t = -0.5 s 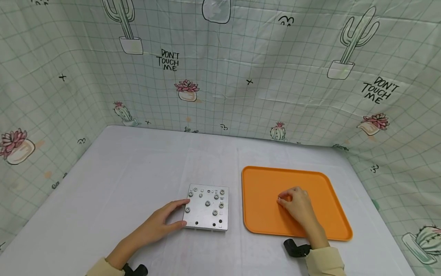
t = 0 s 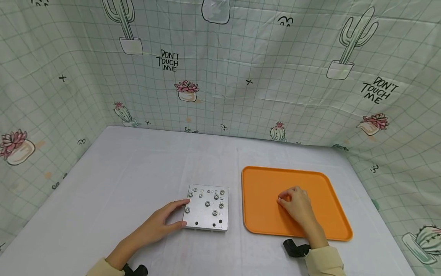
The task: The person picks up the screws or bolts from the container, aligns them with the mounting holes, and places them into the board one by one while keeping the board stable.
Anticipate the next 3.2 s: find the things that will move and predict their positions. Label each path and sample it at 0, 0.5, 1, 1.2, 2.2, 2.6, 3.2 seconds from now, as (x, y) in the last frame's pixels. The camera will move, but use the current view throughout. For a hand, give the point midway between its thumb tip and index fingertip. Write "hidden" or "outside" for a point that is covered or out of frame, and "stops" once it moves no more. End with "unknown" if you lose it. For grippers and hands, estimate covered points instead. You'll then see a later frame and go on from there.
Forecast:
small silver screw: (279, 200) (278, 200) (272, 193) (264, 191) (211, 188) (207, 189) (207, 190)
right hand: (280, 198) (280, 198) (274, 192) (266, 189) (214, 186) (209, 187) (209, 189)

